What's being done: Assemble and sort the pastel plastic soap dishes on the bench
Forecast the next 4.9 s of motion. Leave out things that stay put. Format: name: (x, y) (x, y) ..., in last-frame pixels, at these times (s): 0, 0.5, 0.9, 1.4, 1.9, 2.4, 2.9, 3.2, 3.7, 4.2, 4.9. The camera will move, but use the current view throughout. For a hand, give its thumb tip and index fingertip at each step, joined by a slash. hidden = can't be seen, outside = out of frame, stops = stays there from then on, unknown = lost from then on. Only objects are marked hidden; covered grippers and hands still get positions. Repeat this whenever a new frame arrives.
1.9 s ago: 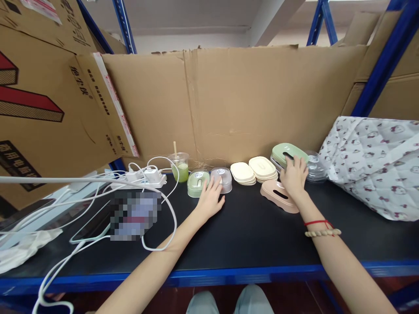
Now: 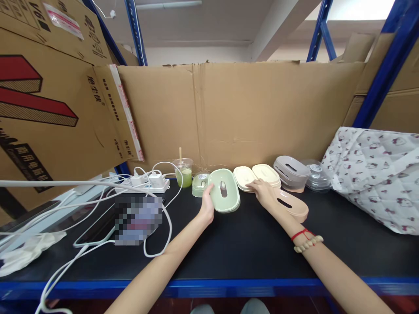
green slotted soap dish tray: (224, 189) (213, 180) (227, 189) (226, 193) (228, 194) (233, 199) (227, 189) (227, 191) (234, 191) (236, 192) (233, 183)
cream soap dish base: (244, 176) (227, 176) (227, 189) (227, 194) (231, 196) (235, 200) hidden hidden hidden hidden hidden
clear soap dish lid with sticker: (317, 172) (317, 172) (317, 172) (317, 172) (322, 172) (319, 169) (234, 179) (227, 187) (235, 188) (236, 189) (235, 179)
left hand: (211, 184)/(218, 183) (205, 178)/(209, 174) (221, 182)/(220, 179) (216, 184)/(220, 184) (219, 186)/(220, 184) (223, 187)/(230, 189) (219, 177)/(219, 177) (224, 182)/(219, 177) (233, 186)/(226, 182) (239, 192)/(231, 184) (221, 179)/(220, 176)
right hand: (252, 186)/(243, 187) (234, 193)/(226, 195) (231, 190)/(233, 178) (251, 174)/(247, 174) (317, 178)/(331, 171) (311, 171)/(324, 167) (236, 189)/(241, 172) (236, 195)/(236, 183) (233, 194)/(235, 187) (236, 187)/(232, 186) (242, 181)/(237, 184)

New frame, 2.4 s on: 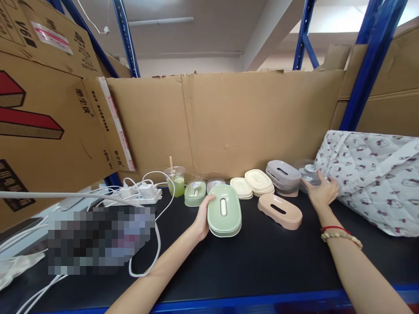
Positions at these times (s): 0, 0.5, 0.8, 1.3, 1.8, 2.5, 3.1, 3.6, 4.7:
green slotted soap dish tray: (224, 208) (218, 197) (218, 200) (226, 200) (227, 200) (226, 191) (215, 188) stops
clear soap dish lid with sticker: (310, 173) (225, 187) (217, 196) (226, 197) (227, 198) (226, 187) (215, 184) stops
left hand: (214, 195)/(222, 197) (209, 186)/(211, 186) (214, 190)/(210, 185) (223, 194)/(217, 191) (229, 201)/(222, 193) (212, 188)/(212, 184) (210, 204)/(208, 185) (211, 206)/(207, 185) (225, 221)/(229, 223)
right hand: (303, 176)/(316, 171) (227, 198)/(232, 180) (226, 204)/(227, 191) (223, 203)/(227, 195) (227, 195)/(223, 195) (234, 189)/(228, 192) (219, 192)/(222, 183) (217, 198)/(222, 185) (269, 183)/(268, 172)

